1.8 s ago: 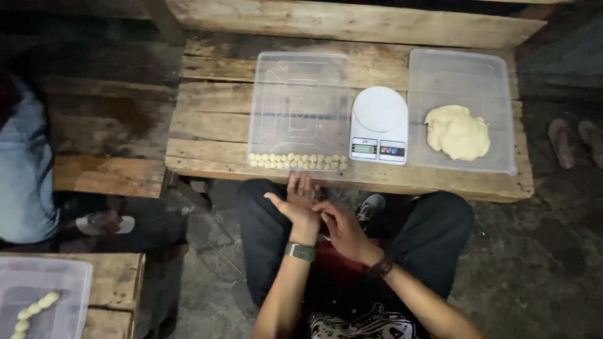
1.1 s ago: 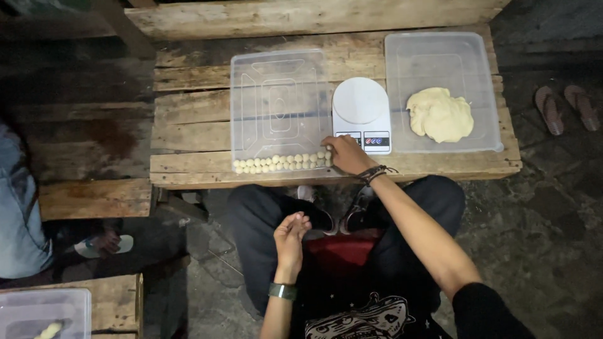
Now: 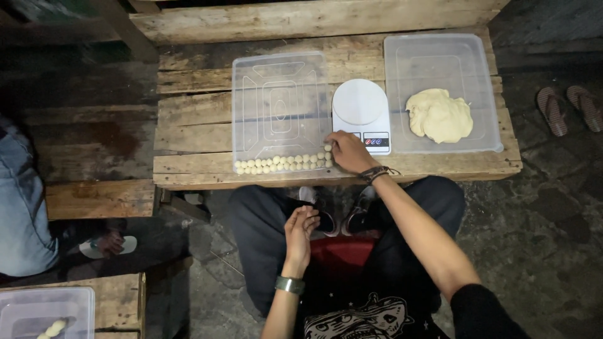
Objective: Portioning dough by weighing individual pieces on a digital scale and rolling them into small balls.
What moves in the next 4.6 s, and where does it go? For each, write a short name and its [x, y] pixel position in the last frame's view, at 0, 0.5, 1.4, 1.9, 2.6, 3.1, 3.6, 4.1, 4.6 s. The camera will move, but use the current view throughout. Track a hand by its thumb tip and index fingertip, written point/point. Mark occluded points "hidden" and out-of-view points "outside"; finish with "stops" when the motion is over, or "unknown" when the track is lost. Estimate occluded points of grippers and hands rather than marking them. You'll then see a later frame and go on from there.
small dough ball: hidden hidden hidden [439, 87] [363, 103] stops
left hand: [307, 206]/[312, 210] [309, 215]/[310, 213] [314, 213]/[320, 217] [316, 209]/[322, 216] [305, 210]/[311, 217] [306, 214]/[312, 216] [306, 216]/[308, 218] [301, 219]/[306, 225] [298, 222]/[306, 220]
right hand: [335, 145]/[327, 142] [416, 122]/[424, 108] [427, 128]/[427, 114] [435, 93]/[437, 87] [368, 105]/[362, 102] [431, 130]/[437, 120] [447, 118]/[440, 121] [375, 95]/[372, 93] [372, 104]/[363, 98]

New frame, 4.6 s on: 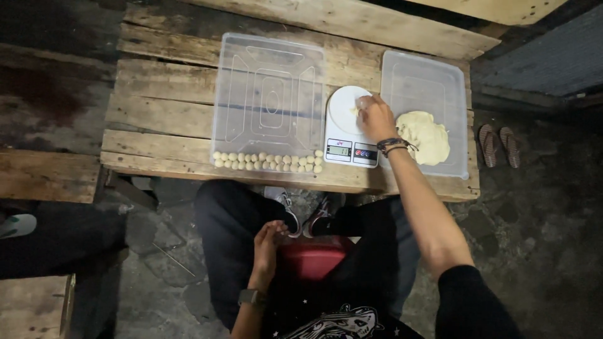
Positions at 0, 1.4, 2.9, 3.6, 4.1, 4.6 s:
small dough ball: [355, 110] [322, 228] hidden hidden hidden hidden
left hand: [275, 224]/[282, 223] [304, 197]/[336, 183] [267, 220]/[324, 195] [306, 215]/[356, 189] [260, 245]/[287, 189] [262, 226]/[304, 198]
right hand: [367, 114]/[358, 106] [342, 234]/[341, 202] [303, 304]/[296, 233] [334, 263]/[335, 199] [282, 316]/[276, 241] [261, 316]/[245, 249]

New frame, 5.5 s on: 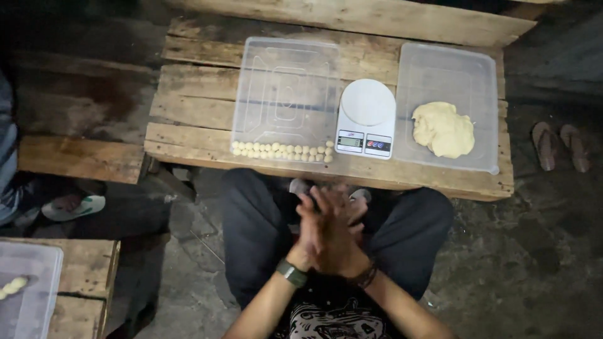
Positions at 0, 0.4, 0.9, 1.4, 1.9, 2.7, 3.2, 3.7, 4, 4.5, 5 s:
small dough ball: hidden hidden hidden hidden hidden [326, 190] [314, 143] [316, 144] stops
left hand: [300, 205]/[334, 190] [290, 200]/[336, 173] [294, 200]/[341, 192] [282, 206]/[322, 191] [301, 202]/[345, 191] [327, 184]/[335, 184] [311, 149]/[318, 137] [321, 147]/[320, 143] [326, 157]/[324, 139] [326, 217]/[318, 210] [319, 211]/[313, 206]
right hand: [305, 197]/[342, 186] [302, 242]/[314, 191] [321, 226]/[326, 210] [269, 285]/[266, 221] [292, 228]/[298, 177] [428, 199]/[402, 166] [431, 205]/[410, 192] [410, 188]/[408, 177] [425, 142]/[442, 128] [423, 141]/[426, 133] [453, 114]/[453, 119]

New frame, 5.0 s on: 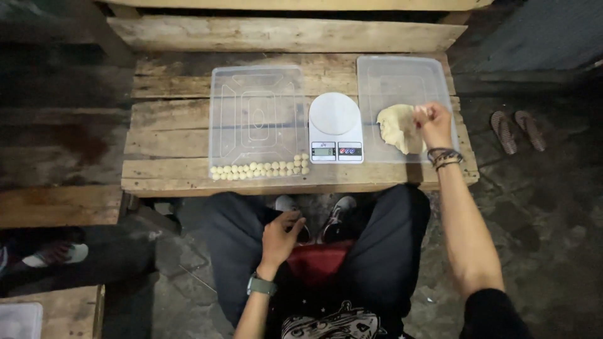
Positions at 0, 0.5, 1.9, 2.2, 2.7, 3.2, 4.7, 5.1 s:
small dough ball: [420, 111] [297, 186] [329, 115] [330, 118] [330, 118] [333, 118] [313, 177] [298, 191]
left hand: [305, 217]/[299, 213] [290, 188]/[299, 184] [327, 116]/[327, 111] [329, 111]/[327, 109] [285, 225]/[288, 221] [285, 225]/[289, 222] [314, 185]/[314, 175] [300, 192]/[297, 186]
right hand: [415, 108]/[415, 113] [302, 183]/[291, 180] [408, 128]/[409, 129] [406, 132]/[407, 131] [392, 120]/[393, 124] [340, 118]/[335, 121] [315, 180]/[315, 173] [300, 196]/[297, 197]

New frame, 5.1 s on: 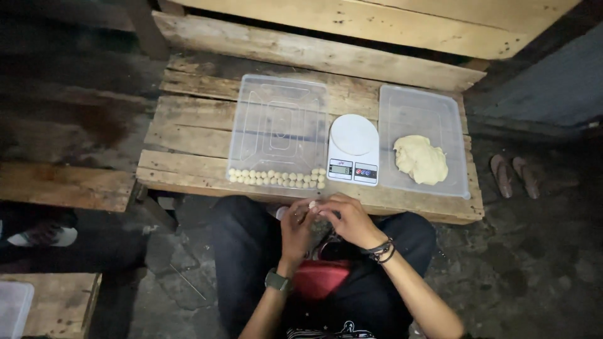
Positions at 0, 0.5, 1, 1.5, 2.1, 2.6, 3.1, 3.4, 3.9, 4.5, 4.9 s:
small dough ball: [313, 204] [316, 207] [320, 210] [324, 213] [300, 229] [292, 231] [297, 227] [324, 202] [339, 184] hidden hidden
left hand: [319, 206]/[315, 199] [318, 216]/[325, 202] [321, 209]/[319, 188] [327, 206]/[338, 188] [293, 214]/[310, 215] [282, 219]/[297, 216] [287, 213]/[306, 212] [304, 182]/[338, 183] [347, 184]/[351, 165] [310, 183]/[350, 172] [243, 190]/[302, 163]
right hand: [320, 209]/[316, 209] [324, 192]/[314, 177] [351, 235]/[331, 191] [388, 176]/[384, 171] [407, 163]/[409, 166] [414, 164]/[411, 161] [415, 157]/[412, 157] [359, 187]/[356, 179] [356, 189]/[352, 184] [314, 193]/[325, 153] [275, 244]/[281, 185]

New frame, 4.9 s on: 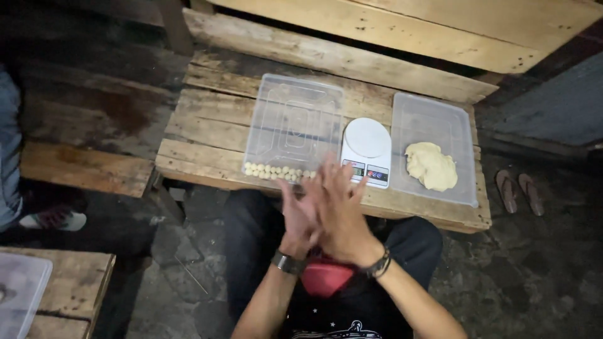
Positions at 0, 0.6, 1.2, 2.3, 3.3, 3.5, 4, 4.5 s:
left hand: [274, 179]/[331, 157] [300, 183]/[354, 174] [338, 190]/[392, 167] [271, 191]/[327, 166] [338, 210]/[373, 199] [310, 198]/[361, 180] [319, 200]/[354, 177] [266, 207]/[310, 184]
right hand: [301, 234]/[309, 177] [322, 234]/[331, 174] [397, 238]/[396, 175] [301, 278]/[292, 205] [328, 293]/[309, 231] [341, 277]/[330, 221] [319, 286]/[316, 224] [283, 260]/[279, 219]

